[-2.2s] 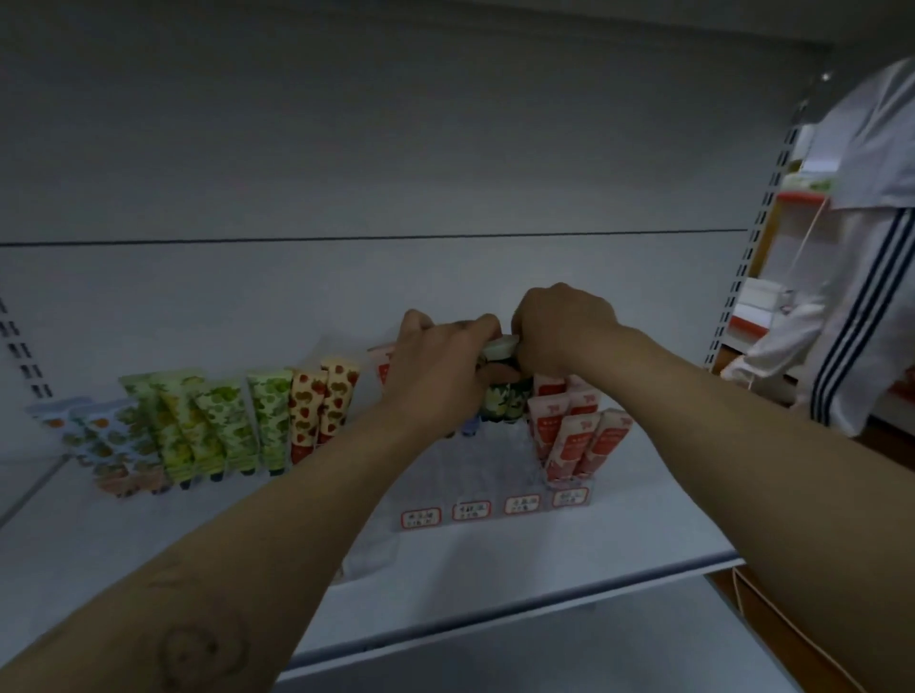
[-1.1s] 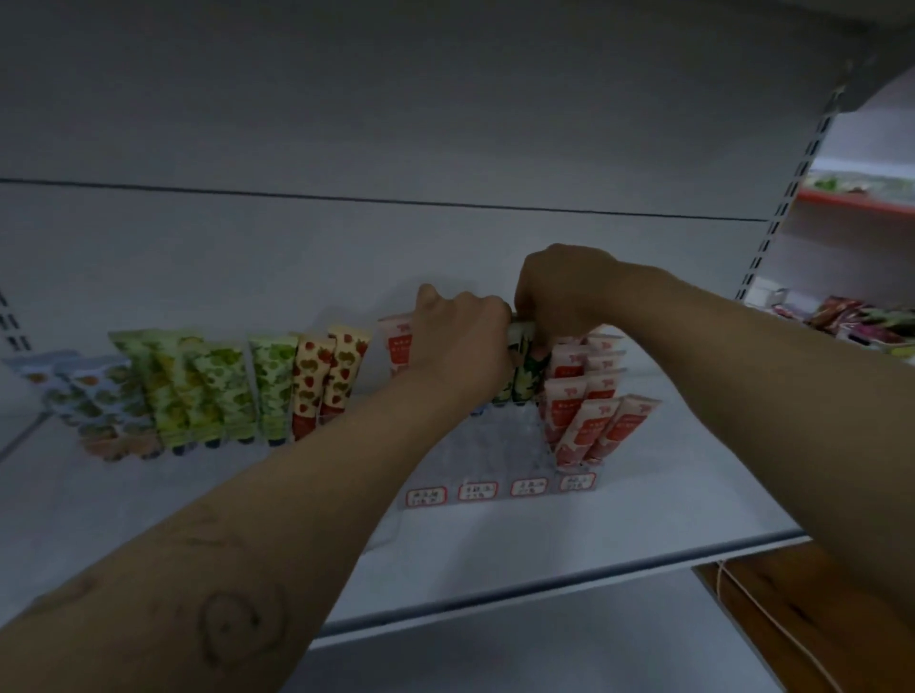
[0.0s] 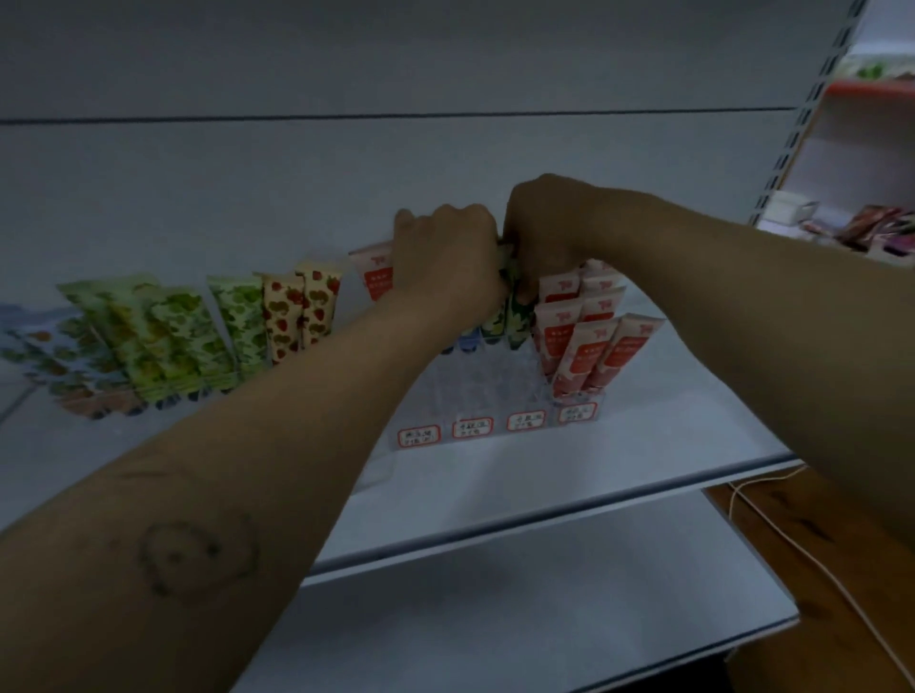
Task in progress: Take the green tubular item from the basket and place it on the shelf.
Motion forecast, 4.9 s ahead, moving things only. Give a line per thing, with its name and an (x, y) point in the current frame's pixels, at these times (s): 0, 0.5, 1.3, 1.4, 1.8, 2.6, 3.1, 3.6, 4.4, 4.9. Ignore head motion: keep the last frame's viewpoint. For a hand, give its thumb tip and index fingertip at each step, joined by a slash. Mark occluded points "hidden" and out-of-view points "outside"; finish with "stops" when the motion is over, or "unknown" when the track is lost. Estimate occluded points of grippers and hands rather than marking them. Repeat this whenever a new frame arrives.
green patterned tube with blue end: hidden hidden hidden hidden hidden hidden outside (488, 528) (438, 317) (442, 328)
green patterned tube with blue end: hidden hidden hidden hidden hidden hidden outside (516, 546) (478, 314) (478, 325)
left hand: (505, 268)/(482, 257) (496, 271)/(484, 262) (546, 677)/(537, 627) outside/(528, 661) outside outside outside (495, 552)/(481, 547) (453, 295)/(430, 301) (456, 306)/(442, 308)
right hand: (507, 292)/(528, 264) (517, 264)/(535, 255) (545, 686)/(542, 618) outside/(553, 659) outside outside outside (510, 559)/(518, 528) (491, 289)/(478, 274) (496, 300)/(501, 295)

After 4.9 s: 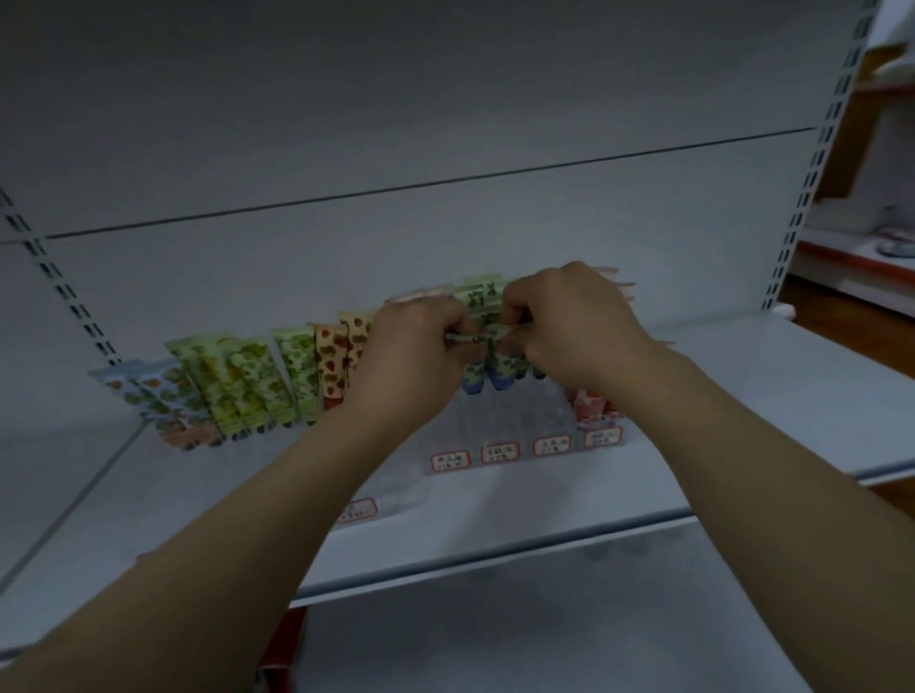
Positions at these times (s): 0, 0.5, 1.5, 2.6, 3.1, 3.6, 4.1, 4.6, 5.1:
green patterned tube with blue end: (503, 359) (492, 352) (499, 362) (494, 383) stops
left hand: (476, 342)/(463, 344) (459, 335)/(446, 330) (460, 342)/(465, 342) outside outside outside outside outside outside
right hand: (511, 334)/(516, 330) (487, 321)/(486, 308) (518, 329)/(517, 325) outside outside outside outside outside outside

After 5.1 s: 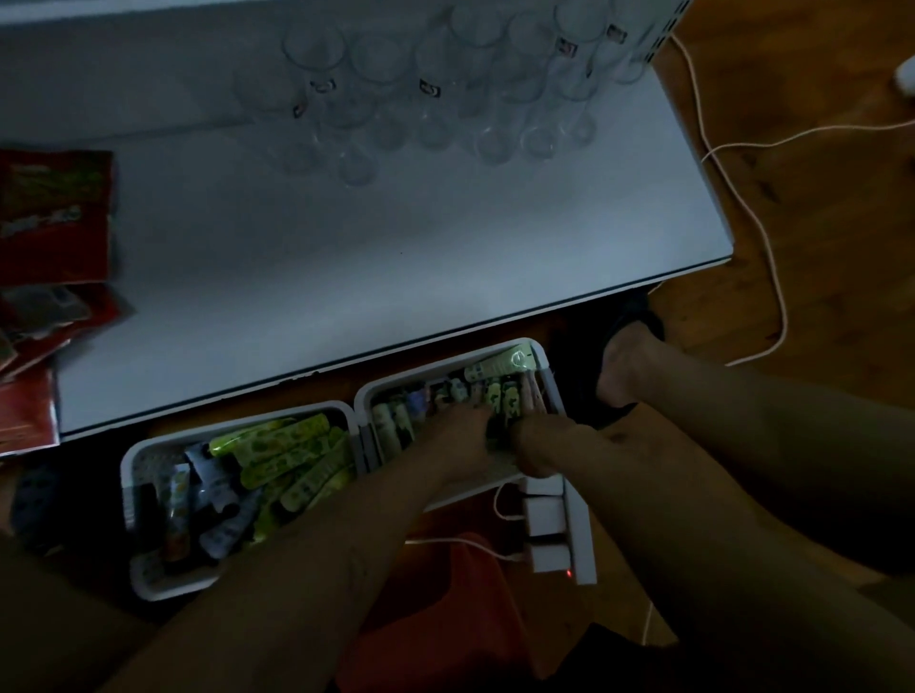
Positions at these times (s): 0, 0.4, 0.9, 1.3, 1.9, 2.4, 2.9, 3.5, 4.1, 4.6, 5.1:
dark green tube: hidden hidden (501, 398) (467, 376) (246, 47) hidden hidden hidden hidden hidden hidden
dark green tube: hidden hidden (529, 406) (511, 391) (387, 79) hidden hidden hidden hidden hidden outside
left hand: (490, 450)/(489, 416) (509, 420)/(508, 425) (504, 410)/(505, 394) (468, 384)/(462, 353) (286, 79)/outside unknown
right hand: (527, 460)/(514, 444) (520, 436)/(530, 445) (525, 426)/(545, 433) (506, 374)/(509, 373) (383, 57)/(393, 28) unknown

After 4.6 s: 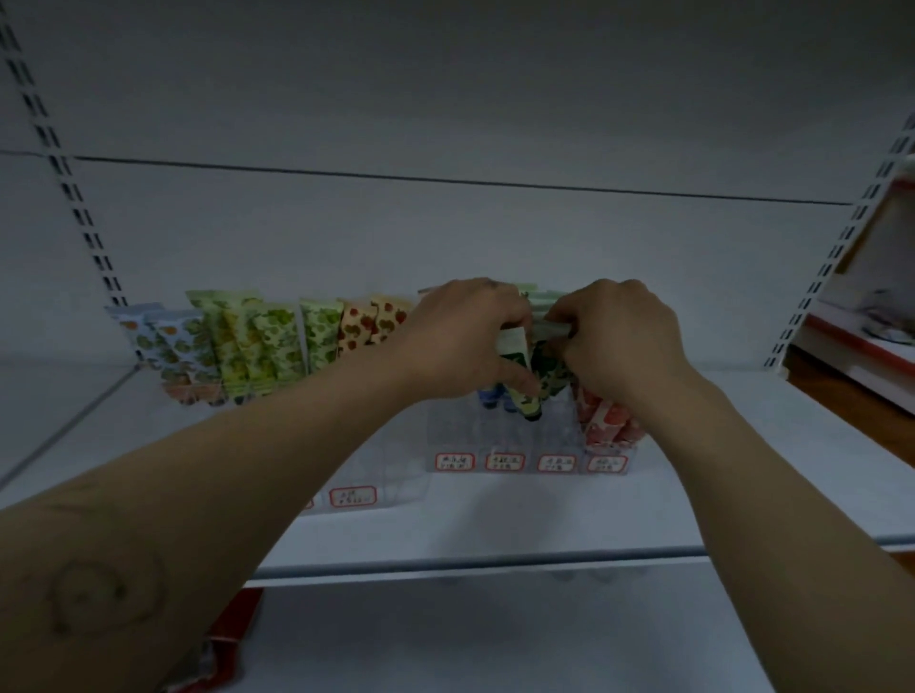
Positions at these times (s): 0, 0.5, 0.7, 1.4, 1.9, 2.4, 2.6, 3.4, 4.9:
dark green tube: (519, 373) (516, 378) (517, 384) (510, 387) (513, 393) (513, 394) (512, 393) (526, 374) (542, 369)
dark green tube: (550, 360) (552, 361) (547, 361) (553, 363) (553, 367) (549, 365) (547, 364) (564, 357) (584, 295)
left hand: (546, 393)/(514, 347) (548, 387)/(514, 352) (547, 398)/(512, 356) (537, 399)/(525, 357) (536, 400)/(520, 355) (533, 398)/(517, 349) (535, 400)/(522, 347) (551, 372)/(514, 344) (551, 337)/(538, 335)
right hand: (559, 335)/(547, 316) (569, 342)/(552, 320) (568, 344)/(548, 321) (575, 350)/(556, 329) (576, 340)/(564, 322) (570, 345)/(557, 331) (564, 339)/(548, 321) (556, 338)/(542, 295) (582, 266)/(580, 245)

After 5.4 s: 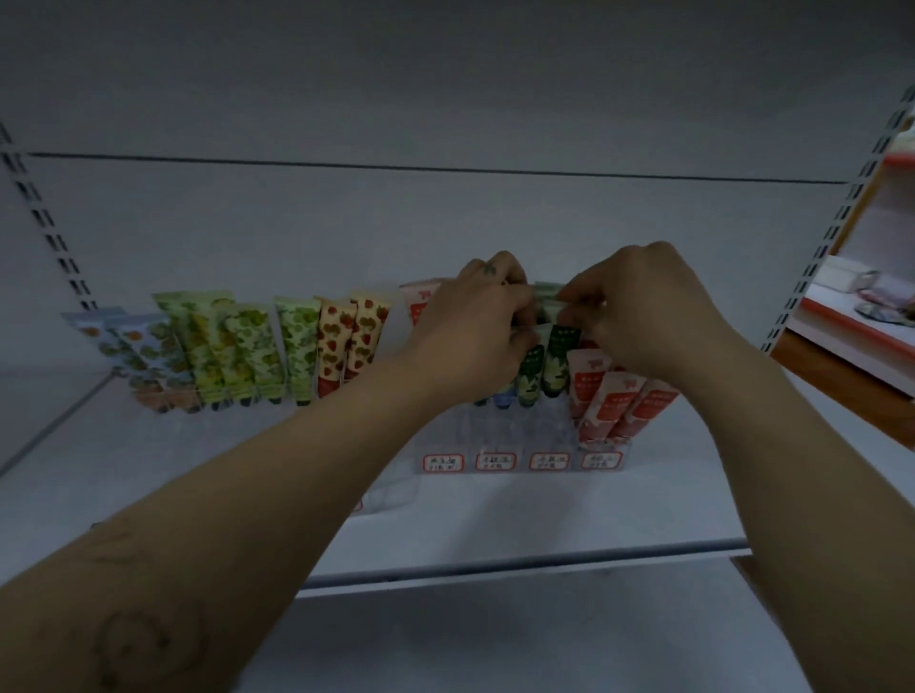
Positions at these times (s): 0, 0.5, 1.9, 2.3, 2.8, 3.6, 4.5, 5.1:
dark green tube: (559, 354) (559, 359) (555, 359) (555, 361) (554, 361) (557, 361) (554, 361) (555, 377)
left hand: (539, 326)/(524, 323) (537, 326)/(524, 325) (537, 325)/(527, 326) (536, 330)/(525, 331) (535, 327)/(527, 326) (536, 325)/(524, 325) (536, 320)/(523, 326) (474, 667)/(480, 602)
right hand: (559, 302)/(550, 293) (561, 322)/(567, 309) (559, 320)/(561, 300) (565, 321)/(560, 301) (558, 323)/(556, 301) (562, 323)/(557, 305) (552, 331)/(552, 314) (511, 628)/(506, 543)

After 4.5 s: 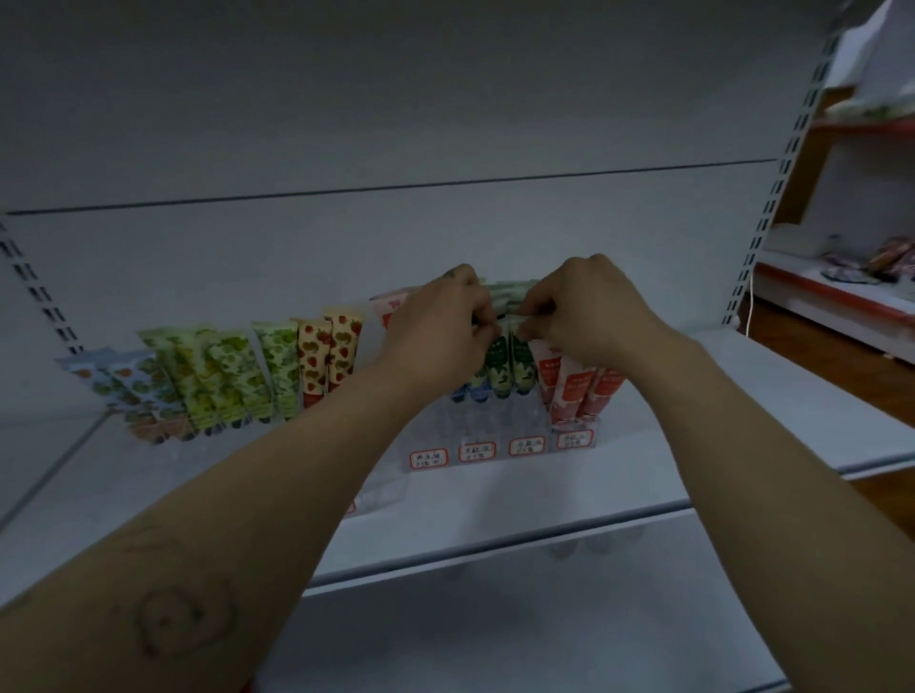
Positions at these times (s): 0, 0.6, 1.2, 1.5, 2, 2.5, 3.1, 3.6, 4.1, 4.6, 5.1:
green patterned tube with blue end: hidden hidden hidden hidden hidden outside (493, 656) (418, 422) (448, 379) stops
green patterned tube with blue end: hidden hidden hidden hidden outside outside outside (536, 405) (488, 376) stops
left hand: (497, 319)/(487, 325) (465, 635)/(468, 579) outside outside outside outside (501, 674)/(498, 681) (435, 406)/(404, 435) (461, 381)/(442, 376) (449, 370)/(448, 347) (463, 407)/(428, 355)
right hand: (513, 327)/(513, 311) (496, 596)/(487, 523) outside outside outside outside (530, 686)/(524, 687) (526, 393)/(536, 359) (505, 364)/(492, 351) (500, 360)/(481, 347) (502, 412)/(507, 361)

